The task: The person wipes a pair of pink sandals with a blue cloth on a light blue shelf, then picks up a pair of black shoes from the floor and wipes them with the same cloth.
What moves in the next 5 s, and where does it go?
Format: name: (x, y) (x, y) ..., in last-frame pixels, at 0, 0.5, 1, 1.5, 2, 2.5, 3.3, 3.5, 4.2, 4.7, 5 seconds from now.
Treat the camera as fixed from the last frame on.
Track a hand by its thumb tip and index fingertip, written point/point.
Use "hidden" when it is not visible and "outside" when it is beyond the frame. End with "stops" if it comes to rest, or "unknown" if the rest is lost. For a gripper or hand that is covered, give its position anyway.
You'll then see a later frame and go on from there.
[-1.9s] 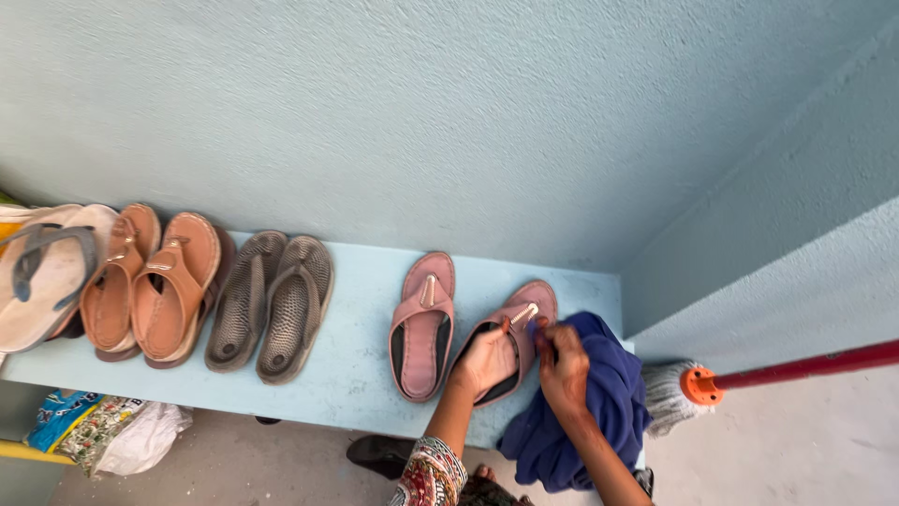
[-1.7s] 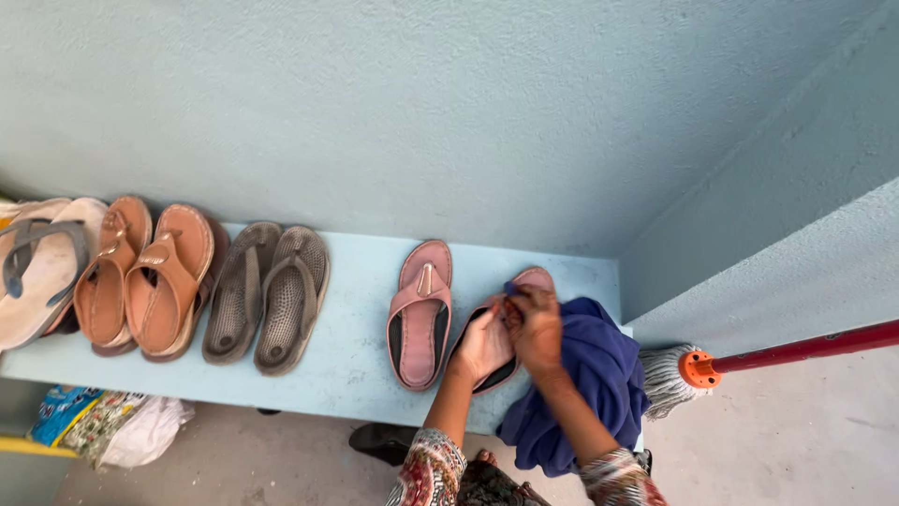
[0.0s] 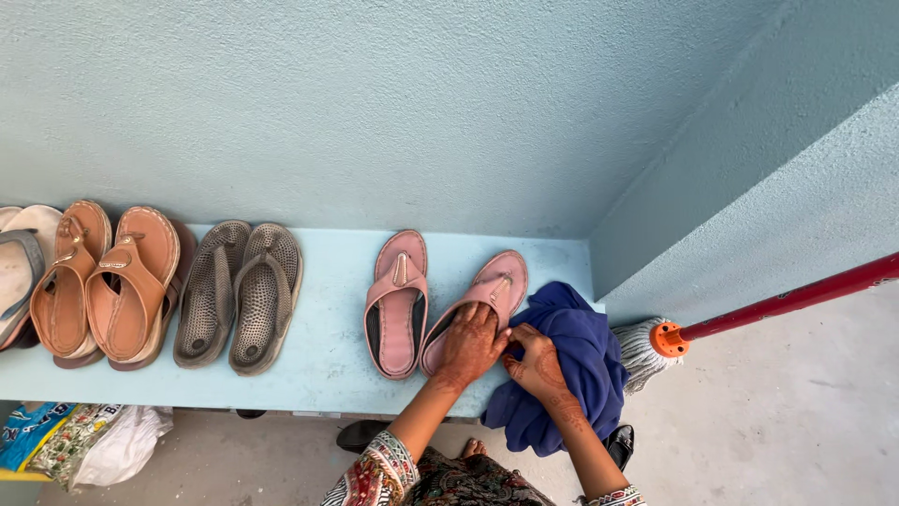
pink sandal: (478, 311) (468, 302) (464, 301) (459, 300) (457, 298) (458, 297) (452, 304) (451, 302) (487, 309) (476, 344) (475, 348)
blue cloth: (565, 365) (567, 365) (558, 356) (551, 355) (550, 360) (557, 357) (548, 360) (547, 361) (575, 372) (546, 371) (549, 368)
left hand: (509, 333)/(493, 316) (473, 314)/(468, 314) (466, 310)/(461, 308) (458, 310)/(456, 309) (461, 306)/(457, 302) (468, 308)/(462, 305) (469, 295)/(451, 285) (445, 277)/(449, 277) (499, 292)/(495, 302) (482, 342)/(479, 339) (482, 341)/(474, 340)
right hand: (507, 359)/(508, 341) (513, 295)/(509, 287) (478, 312)/(467, 286) (487, 355)/(470, 314) (476, 368)/(474, 335) (500, 365)/(506, 336) (503, 386)/(487, 392) (531, 383)/(522, 380) (730, 391)/(738, 379) (569, 344)/(574, 325) (550, 311)/(560, 297)

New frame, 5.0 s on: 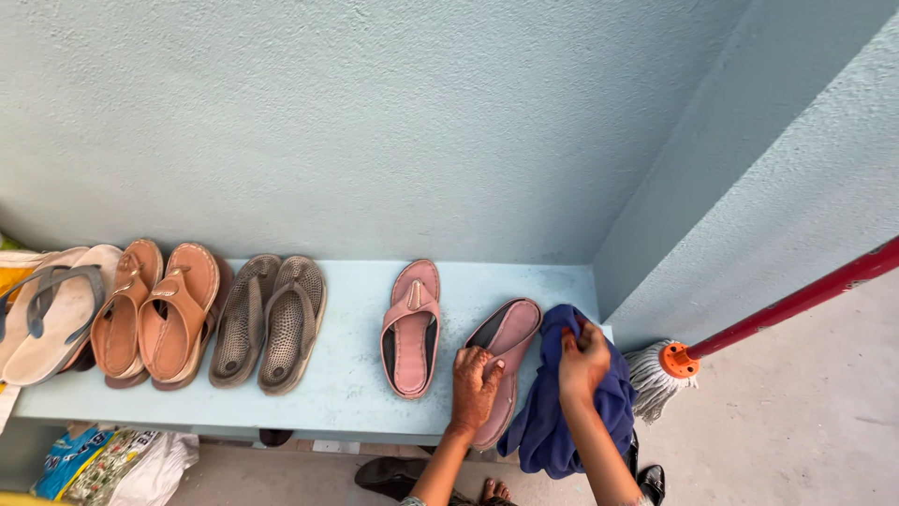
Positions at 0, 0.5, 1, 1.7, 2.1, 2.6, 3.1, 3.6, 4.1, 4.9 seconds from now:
pink sandal: (494, 370) (497, 363) (480, 351) (473, 358) (467, 359) (472, 364) (472, 360) (467, 357) (468, 354) (477, 360)
blue cloth: (570, 394) (580, 389) (578, 383) (576, 387) (572, 385) (579, 387) (575, 384) (553, 377) (560, 379) (565, 381)
left hand: (501, 363)/(494, 362) (493, 358)/(496, 359) (483, 358)/(484, 348) (484, 371)/(479, 352) (478, 375)/(475, 359) (480, 414)/(469, 369) (480, 413)/(469, 363) (474, 404)/(468, 361) (462, 398)/(462, 358) (465, 366)/(469, 364)
right hand: (570, 335)/(579, 322) (540, 326)/(544, 304) (522, 370)/(511, 348) (514, 358)/(507, 346) (530, 351)/(529, 338) (524, 362)/(522, 356) (492, 330)/(494, 310) (473, 360)/(474, 331) (474, 388)/(473, 361) (482, 357)/(480, 323)

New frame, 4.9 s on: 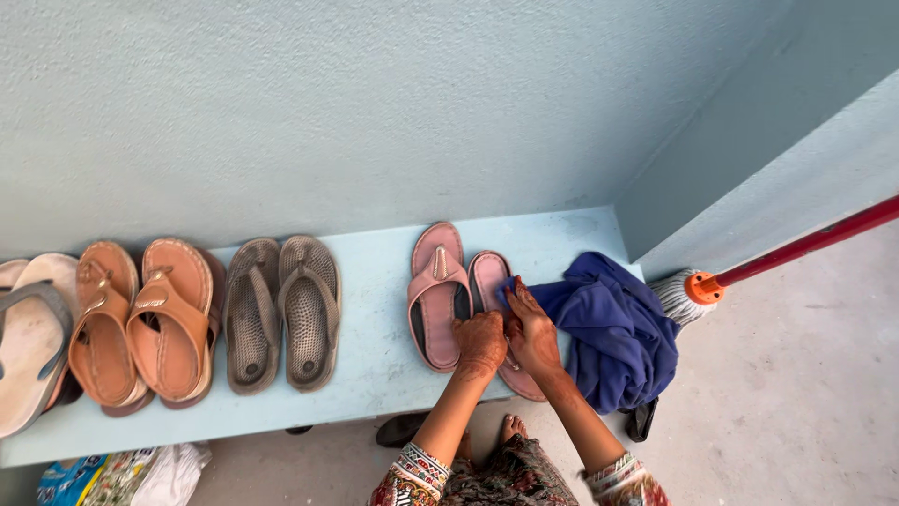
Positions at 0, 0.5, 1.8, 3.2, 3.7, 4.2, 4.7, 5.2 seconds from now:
pink sandal: (504, 323) (502, 321) (501, 319) (498, 295) (498, 296) (498, 296) (501, 299) (536, 294)
left hand: (494, 332)/(497, 329) (492, 332)/(497, 327) (528, 336)/(519, 322) (521, 297)/(507, 297) (520, 293)/(504, 296) (520, 290)/(502, 297) (520, 290)/(501, 299) (539, 260)/(542, 273)
right hand: (518, 321)/(510, 287) (542, 378)/(526, 355) (526, 385)/(546, 362) (537, 337)/(540, 318) (532, 330)/(544, 324) (539, 328)/(543, 324) (569, 326)/(562, 318) (622, 323)/(628, 326)

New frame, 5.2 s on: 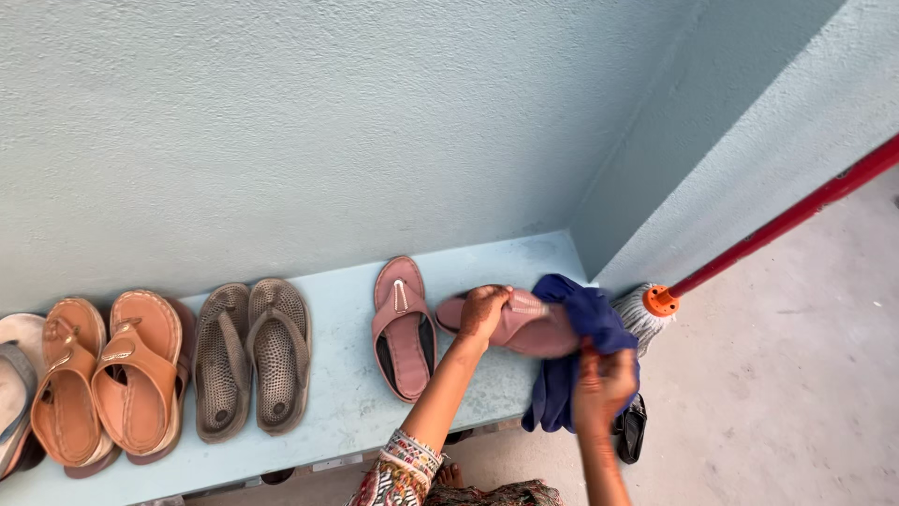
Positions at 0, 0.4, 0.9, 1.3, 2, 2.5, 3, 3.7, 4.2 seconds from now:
pink sandal: (508, 320) (522, 341) (485, 316) (476, 323) (476, 323) (474, 312) stops
left hand: (509, 287)/(513, 299) (492, 314)/(499, 313) (455, 301)/(484, 298) (467, 315)/(464, 304) (451, 329)/(447, 320) stops
right hand: (588, 342)/(595, 345) (680, 315)/(680, 301) (607, 310)/(620, 308) (512, 335)/(518, 326) (456, 351)/(468, 320) (461, 332)/(471, 319) (458, 323)/(468, 321) (456, 309)/(464, 307) (464, 325)/(460, 321)

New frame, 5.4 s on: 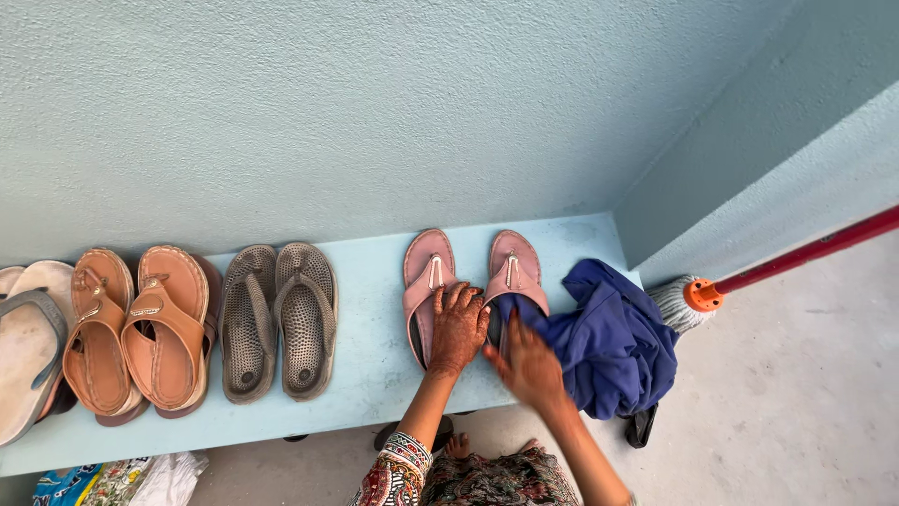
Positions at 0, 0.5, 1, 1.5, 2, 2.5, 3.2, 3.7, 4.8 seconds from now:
pink sandal: (515, 304) (518, 302) (519, 304) (521, 304) (521, 312) (524, 312) (523, 314) (522, 319) (498, 325)
blue cloth: (611, 340) (610, 337) (612, 336) (619, 338) (613, 337) (626, 339) (627, 337) (622, 339) (633, 339)
left hand: (487, 309)/(481, 300) (489, 308)/(483, 300) (487, 305)/(483, 300) (488, 305)/(482, 307) (508, 321)/(484, 325) (499, 315)/(487, 318) (494, 320)/(484, 316) (497, 317)/(480, 294) (489, 303)/(497, 298)
right hand: (486, 349)/(520, 313) (484, 405)/(521, 355) (475, 362)/(506, 315) (484, 345)/(494, 302) (508, 378)/(517, 368) (506, 366)/(512, 327) (507, 374)/(533, 320) (570, 389)/(553, 366) (693, 274)/(691, 257)

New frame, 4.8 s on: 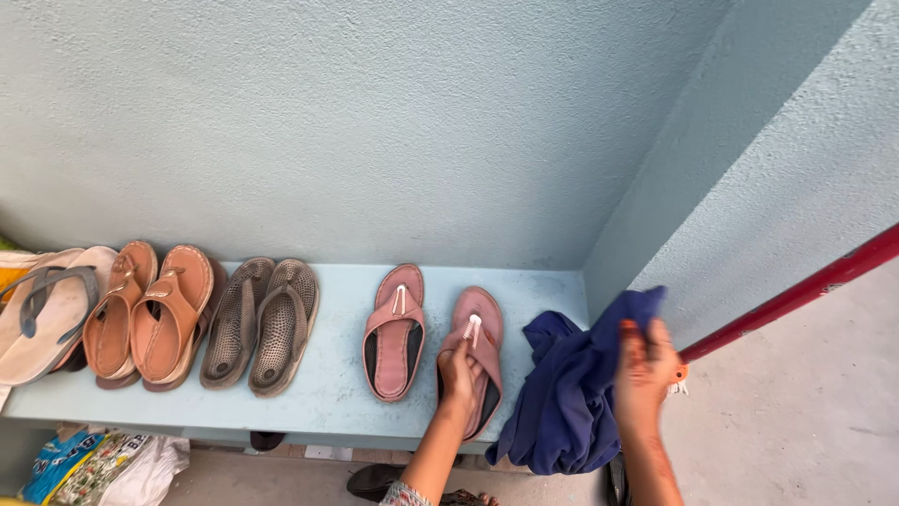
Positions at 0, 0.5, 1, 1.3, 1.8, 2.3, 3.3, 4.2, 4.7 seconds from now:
pink sandal: (471, 363) (472, 391) (472, 393) (473, 394) (472, 392) (480, 392) (474, 385) (488, 364) (489, 361)
left hand: (465, 339)/(474, 336) (472, 367)/(484, 357) (464, 368)/(475, 362) (469, 369)/(477, 370) (472, 369)/(487, 359) (478, 371)/(491, 360) (504, 416)/(487, 389) (490, 379)/(493, 370) (502, 386)/(497, 367)
right hand: (633, 334)/(635, 318) (514, 378)/(497, 337) (506, 396)/(496, 364) (506, 397)/(506, 358) (512, 393)/(509, 340) (511, 379)/(494, 348) (547, 350)/(542, 351) (527, 377)/(527, 362) (504, 326)/(520, 296)

